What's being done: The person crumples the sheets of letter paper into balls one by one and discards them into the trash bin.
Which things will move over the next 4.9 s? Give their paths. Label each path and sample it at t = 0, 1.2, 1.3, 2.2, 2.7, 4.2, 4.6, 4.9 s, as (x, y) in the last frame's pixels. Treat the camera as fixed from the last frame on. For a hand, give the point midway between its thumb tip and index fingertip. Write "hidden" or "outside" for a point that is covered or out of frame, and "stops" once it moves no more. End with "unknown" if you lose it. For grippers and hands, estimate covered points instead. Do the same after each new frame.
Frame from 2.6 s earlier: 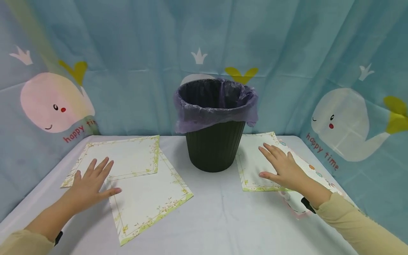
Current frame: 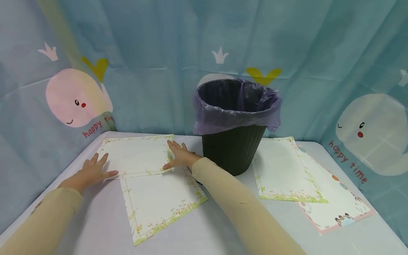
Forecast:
white letter paper with green floral border: (136, 154) (141, 149) (141, 146) (153, 139) (168, 153) (200, 151) (202, 150) (210, 142)
left hand: (106, 164) (117, 169) (125, 165) (147, 151) (148, 164) (187, 132) (190, 131) (201, 141)
right hand: (160, 154) (156, 160) (155, 160) (156, 161) (166, 161) (211, 133) (209, 132) (214, 134)

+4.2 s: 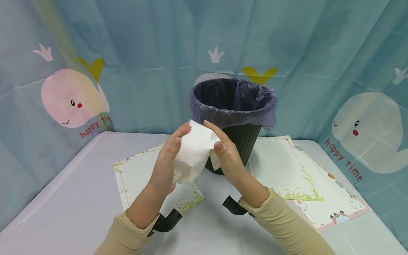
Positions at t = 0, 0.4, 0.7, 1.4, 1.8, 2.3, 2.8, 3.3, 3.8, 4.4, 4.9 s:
white letter paper with green floral border: (193, 150) (195, 150) (202, 141) (210, 138) (211, 140) (207, 140) (210, 142) (213, 141) (211, 143) (215, 150) (212, 147)
left hand: (181, 131) (183, 130) (195, 141) (192, 126) (199, 134) (196, 139) (191, 126) (207, 141) (206, 139) (207, 147) (208, 143)
right hand: (205, 132) (203, 131) (207, 133) (209, 131) (211, 141) (203, 140) (214, 138) (208, 150) (204, 150) (210, 157) (207, 152)

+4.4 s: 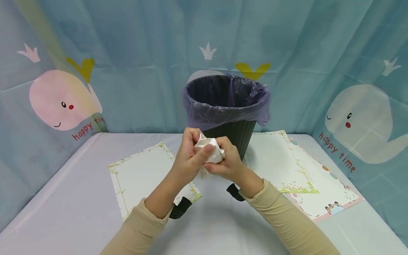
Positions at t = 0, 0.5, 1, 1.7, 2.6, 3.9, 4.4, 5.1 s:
white letter paper with green floral border: (209, 147) (206, 145) (208, 137) (210, 148) (206, 135) (206, 151) (204, 152) (206, 165)
left hand: (200, 145) (202, 141) (191, 131) (195, 137) (192, 127) (201, 146) (195, 153) (200, 169)
right hand: (204, 155) (201, 150) (216, 130) (217, 142) (216, 134) (208, 155) (209, 152) (207, 166)

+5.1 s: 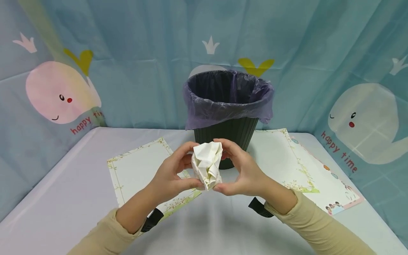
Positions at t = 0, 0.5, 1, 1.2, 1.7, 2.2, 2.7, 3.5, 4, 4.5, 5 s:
white letter paper with green floral border: (207, 164) (206, 173) (205, 158) (204, 154) (209, 152) (206, 149) (207, 151) (206, 148) (203, 149) (204, 142) (207, 151)
left hand: (201, 167) (199, 174) (195, 156) (193, 148) (194, 146) (197, 150) (199, 153) (199, 152) (198, 157) (197, 143) (200, 151)
right hand: (208, 165) (210, 171) (206, 153) (208, 154) (213, 153) (214, 149) (213, 153) (208, 153) (208, 153) (209, 148) (214, 152)

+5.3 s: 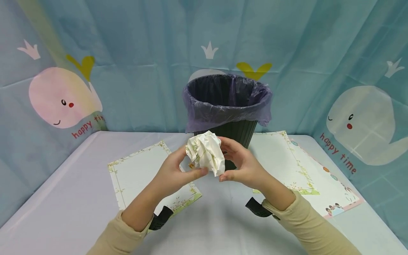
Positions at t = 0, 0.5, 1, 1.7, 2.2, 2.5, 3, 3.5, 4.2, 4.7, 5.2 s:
white letter paper with green floral border: (206, 152) (208, 157) (212, 158) (214, 157) (216, 148) (207, 149) (212, 159) (213, 161) (216, 158) (218, 153) (213, 151)
left hand: (203, 160) (203, 158) (203, 162) (203, 155) (204, 148) unknown
right hand: (214, 156) (215, 157) (211, 159) (208, 152) (212, 148) (206, 153) (214, 157) (215, 159) (212, 158) (212, 154) (212, 151)

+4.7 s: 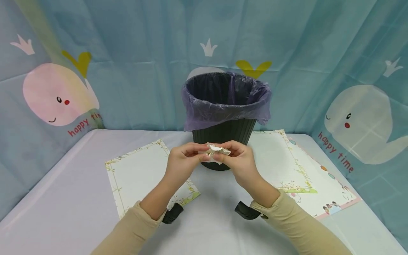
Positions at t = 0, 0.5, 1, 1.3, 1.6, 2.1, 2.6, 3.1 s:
white letter paper with green floral border: (217, 152) (212, 150) (221, 149) (223, 149) (226, 151) (244, 129) (259, 81) hidden
left hand: (206, 155) (201, 147) (181, 110) (175, 86) (179, 84) (181, 85) unknown
right hand: (210, 153) (211, 150) (223, 147) (226, 147) (229, 149) (249, 129) (262, 81) unknown

